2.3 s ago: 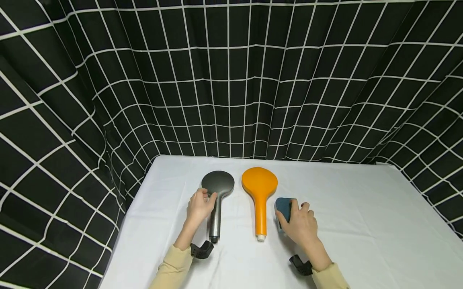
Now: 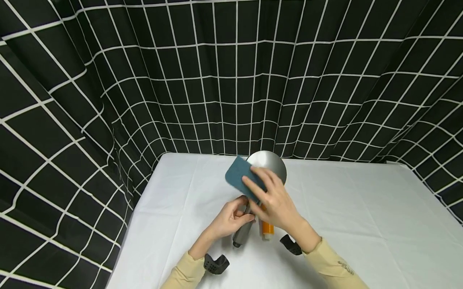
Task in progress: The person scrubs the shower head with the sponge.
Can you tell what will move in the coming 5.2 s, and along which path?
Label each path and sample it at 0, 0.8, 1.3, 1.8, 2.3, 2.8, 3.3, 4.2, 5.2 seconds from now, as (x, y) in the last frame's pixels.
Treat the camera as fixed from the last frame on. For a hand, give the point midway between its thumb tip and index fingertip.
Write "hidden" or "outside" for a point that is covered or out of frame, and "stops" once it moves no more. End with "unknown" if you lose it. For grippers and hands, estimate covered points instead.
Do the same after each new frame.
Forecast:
dark gray shower head: (257, 194) (255, 194) (254, 193) (251, 191) (253, 190) (252, 190) (250, 191) (249, 191) (246, 190)
blue sponge: (245, 179) (273, 151) (244, 185) (260, 168) (285, 155) (263, 177) (258, 186) (281, 161) (269, 171)
left hand: (259, 208) (259, 208) (258, 205) (257, 204) (258, 205) (258, 202) (255, 201) stops
right hand: (255, 184) (274, 160) (253, 193) (264, 179) (285, 164) (271, 187) (270, 192) (282, 176) (277, 178)

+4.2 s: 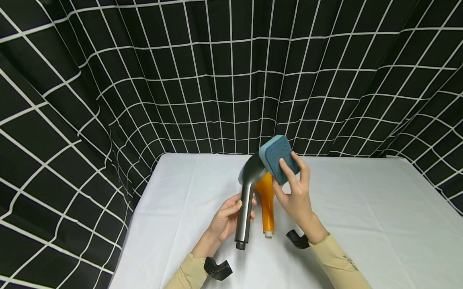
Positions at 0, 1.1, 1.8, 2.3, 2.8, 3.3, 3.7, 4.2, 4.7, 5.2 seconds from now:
dark gray shower head: (247, 189) (244, 188) (247, 188) (243, 181) (250, 187) (252, 191) (247, 187) (246, 187) (244, 188) (245, 191)
blue sponge: (279, 159) (267, 169) (283, 159) (282, 174) (291, 158) (287, 161) (294, 164) (294, 161) (265, 177) (264, 181)
left hand: (253, 200) (251, 199) (251, 201) (247, 192) (248, 194) (248, 196) (245, 194) (243, 192) (242, 192) (241, 196)
right hand: (280, 174) (275, 176) (289, 163) (291, 174) (299, 161) (298, 163) (301, 165) (299, 165) (274, 184) (266, 191)

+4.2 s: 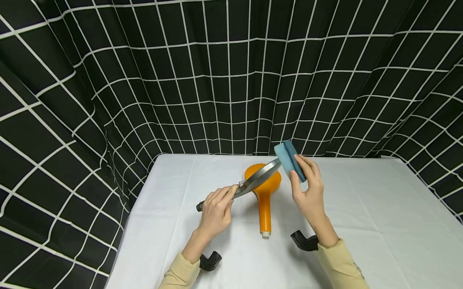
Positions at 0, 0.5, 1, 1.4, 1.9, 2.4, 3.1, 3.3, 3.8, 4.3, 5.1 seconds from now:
dark gray shower head: (243, 187) (241, 188) (242, 192) (246, 191) (244, 188) (243, 190) (255, 197) (255, 197) (256, 196) (257, 194) (244, 186)
blue sponge: (291, 161) (262, 178) (261, 182) (268, 173) (262, 185) (265, 183) (266, 174) (264, 175) (273, 177) (285, 164) (235, 231)
left hand: (240, 193) (239, 192) (239, 197) (241, 196) (244, 196) (249, 200) (260, 205) (259, 204) (258, 205) (257, 205) (244, 194)
right hand: (296, 165) (271, 185) (263, 192) (265, 185) (268, 193) (271, 194) (269, 182) (268, 184) (278, 183) (285, 173) (243, 240)

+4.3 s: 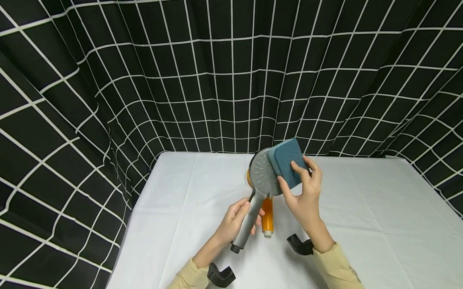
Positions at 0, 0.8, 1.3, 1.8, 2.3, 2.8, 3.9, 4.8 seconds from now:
dark gray shower head: (260, 193) (246, 185) (247, 185) (245, 184) (238, 182) (242, 186) stops
blue sponge: (288, 163) (238, 230) (249, 204) (251, 200) (239, 235) (238, 225) (239, 240) (248, 210)
left hand: (260, 205) (247, 193) (246, 193) (244, 192) (243, 196) (246, 193) (245, 195) (250, 197)
right hand: (288, 173) (246, 239) (251, 216) (251, 213) (247, 243) (246, 233) (249, 244) (255, 220)

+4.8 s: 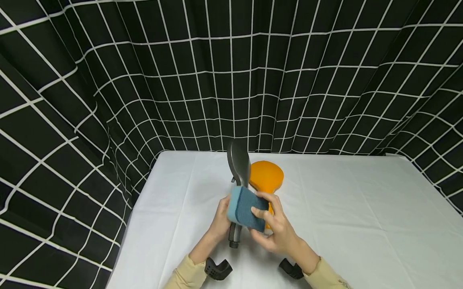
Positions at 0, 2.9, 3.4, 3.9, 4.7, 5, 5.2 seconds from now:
dark gray shower head: (239, 184) (245, 194) (240, 189) (234, 185) stops
blue sponge: (247, 209) (249, 188) (239, 227) (236, 223) (240, 211) (239, 213) (249, 191)
right hand: (255, 219) (254, 201) (249, 230) (245, 230) (248, 220) (249, 224) (254, 203)

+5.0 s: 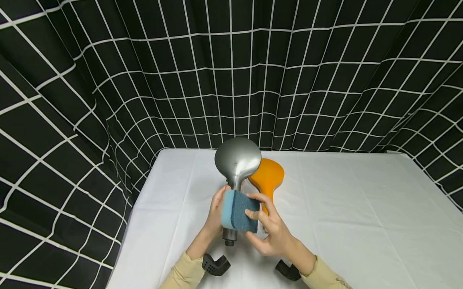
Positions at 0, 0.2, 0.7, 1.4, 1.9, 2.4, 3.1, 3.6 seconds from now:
dark gray shower head: (235, 182) (237, 184) (233, 182) (235, 180) (228, 178) (226, 182) (225, 188) (224, 187)
blue sponge: (240, 211) (249, 189) (240, 222) (238, 224) (270, 197) (291, 199) (295, 206) hidden
left hand: (241, 189) (244, 188) (239, 187) (238, 193) (234, 184) (229, 187) (229, 190) unknown
right hand: (249, 222) (255, 201) (250, 231) (247, 237) (275, 208) (298, 204) (299, 213) unknown

